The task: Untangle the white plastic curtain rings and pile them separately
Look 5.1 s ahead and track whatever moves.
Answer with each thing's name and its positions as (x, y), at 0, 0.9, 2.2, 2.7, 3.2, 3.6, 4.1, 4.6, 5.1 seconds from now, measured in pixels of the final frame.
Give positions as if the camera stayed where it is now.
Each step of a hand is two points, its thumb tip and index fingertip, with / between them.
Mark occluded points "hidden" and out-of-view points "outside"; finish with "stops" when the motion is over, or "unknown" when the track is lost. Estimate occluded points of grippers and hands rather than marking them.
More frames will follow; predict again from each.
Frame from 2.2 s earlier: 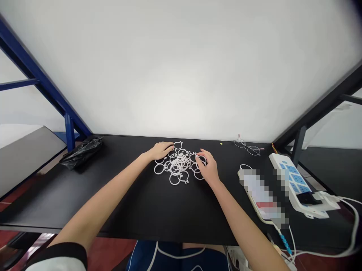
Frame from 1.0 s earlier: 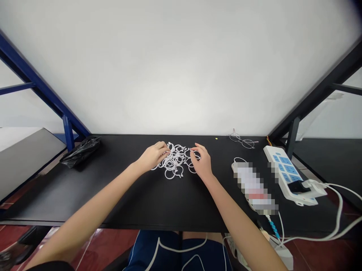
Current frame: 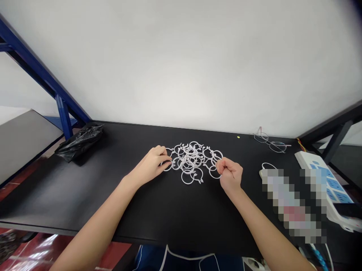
white plastic curtain ring: (167, 166) (163, 163) (183, 178) (183, 178) (182, 177) stops
left hand: (171, 161)/(172, 162) (166, 161)/(164, 161) (192, 185)/(191, 174) (192, 187)/(189, 174) (191, 185)/(187, 175) (188, 188)/(186, 175) (189, 190)/(185, 179) stops
right hand: (222, 170)/(223, 175) (224, 171)/(224, 176) (196, 182)/(192, 179) (197, 183)/(194, 181) (196, 182)/(196, 189) (195, 184)/(197, 194) (193, 186)/(195, 196) stops

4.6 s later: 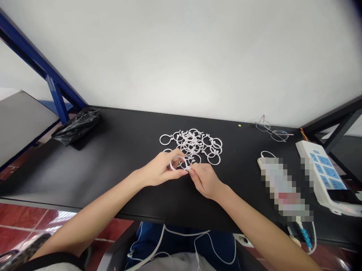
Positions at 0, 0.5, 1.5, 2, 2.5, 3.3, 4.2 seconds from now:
white plastic curtain ring: (178, 163) (178, 164) (177, 162) (174, 161) (176, 159) (162, 140) (141, 133)
left hand: (186, 172)/(183, 164) (186, 172)/(182, 165) (184, 168)/(180, 163) (183, 160)/(174, 172) (186, 160)/(183, 168) (172, 138)/(169, 137) (133, 124)/(140, 126)
right hand: (190, 171)/(192, 180) (189, 171)/(193, 181) (213, 158)/(215, 175) (209, 159)/(211, 176) (207, 159)/(210, 175) (214, 153)/(213, 170) (214, 149)/(213, 166)

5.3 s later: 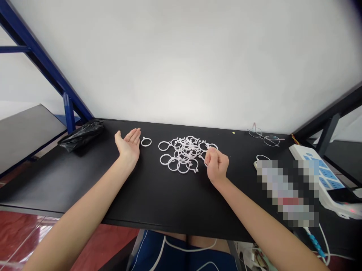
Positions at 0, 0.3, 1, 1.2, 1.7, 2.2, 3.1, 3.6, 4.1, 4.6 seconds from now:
white plastic curtain ring: (164, 146) (164, 146) (164, 146) (164, 146) (168, 146) (179, 154) (183, 151) (182, 151) (181, 150) (182, 153)
left hand: (119, 132)/(135, 127) (136, 126)/(150, 129) (168, 151)/(168, 144) (169, 150)/(168, 143) (177, 156)/(176, 145) (182, 164)/(184, 153) (185, 154)/(185, 148) (183, 153)/(184, 148) (183, 153)/(184, 147) (182, 157)/(185, 148)
right hand: (212, 149)/(210, 165) (210, 157)/(208, 165) (205, 148)/(203, 148) (204, 148)/(203, 148) (199, 151)/(192, 146) (189, 158)/(188, 155) (192, 154)/(191, 153) (192, 153)/(191, 153) (192, 155)/(190, 156) (194, 157)/(195, 163)

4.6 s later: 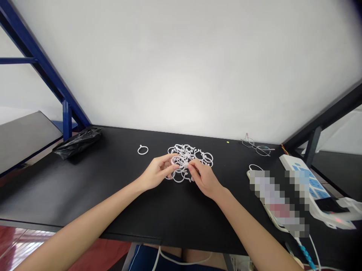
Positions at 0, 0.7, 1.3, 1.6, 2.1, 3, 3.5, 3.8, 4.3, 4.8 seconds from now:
white plastic curtain ring: (178, 162) (176, 164) (176, 166) (176, 166) (172, 160) (145, 148) (146, 151) stops
left hand: (178, 165)/(180, 157) (177, 170)/(183, 159) (177, 171)/(181, 161) (177, 170)/(181, 162) (174, 164)/(177, 156) (152, 147)/(144, 145) (152, 152)/(144, 151) (151, 152)/(143, 151) (154, 152)/(156, 150) (158, 163)/(159, 163)

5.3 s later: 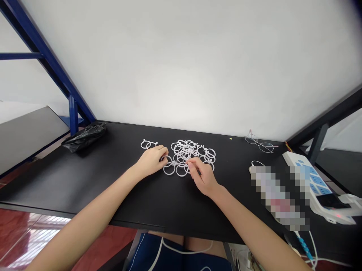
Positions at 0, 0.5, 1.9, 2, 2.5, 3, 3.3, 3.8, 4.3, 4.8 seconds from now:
white plastic curtain ring: (166, 160) (163, 153) (178, 158) (179, 158) (177, 159) (177, 160) (177, 159) (177, 160) stops
left hand: (165, 157)/(166, 158) (166, 149)/(171, 149) (183, 167)/(186, 153) (183, 167)/(186, 152) (183, 165)/(184, 156) (182, 164)/(183, 157) (182, 165)/(183, 157) (183, 167)/(185, 160) (183, 168)/(186, 158) (182, 165)/(186, 162)

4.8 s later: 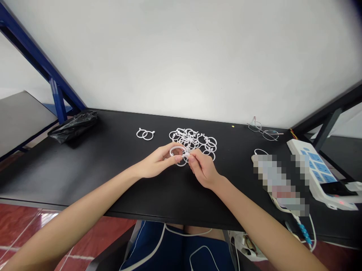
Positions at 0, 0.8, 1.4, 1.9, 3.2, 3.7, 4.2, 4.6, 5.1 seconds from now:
white plastic curtain ring: (177, 152) (177, 154) (176, 154) (172, 147) (151, 139) (152, 140) hidden hidden hidden
left hand: (181, 155)/(186, 151) (183, 159)/(186, 155) (183, 160)/(184, 155) (177, 151)/(179, 146) (159, 141)/(150, 135) (158, 143)/(148, 138) (166, 145)/(166, 143) (167, 149)/(167, 150) (171, 147)/(176, 147)
right hand: (190, 157)/(188, 162) (189, 161)/(188, 168) (188, 160)/(187, 168) (194, 156)/(194, 165) (187, 157)/(189, 162) (186, 157)/(188, 162) (187, 157)/(188, 162) (187, 156)/(188, 161) (181, 161)/(181, 151)

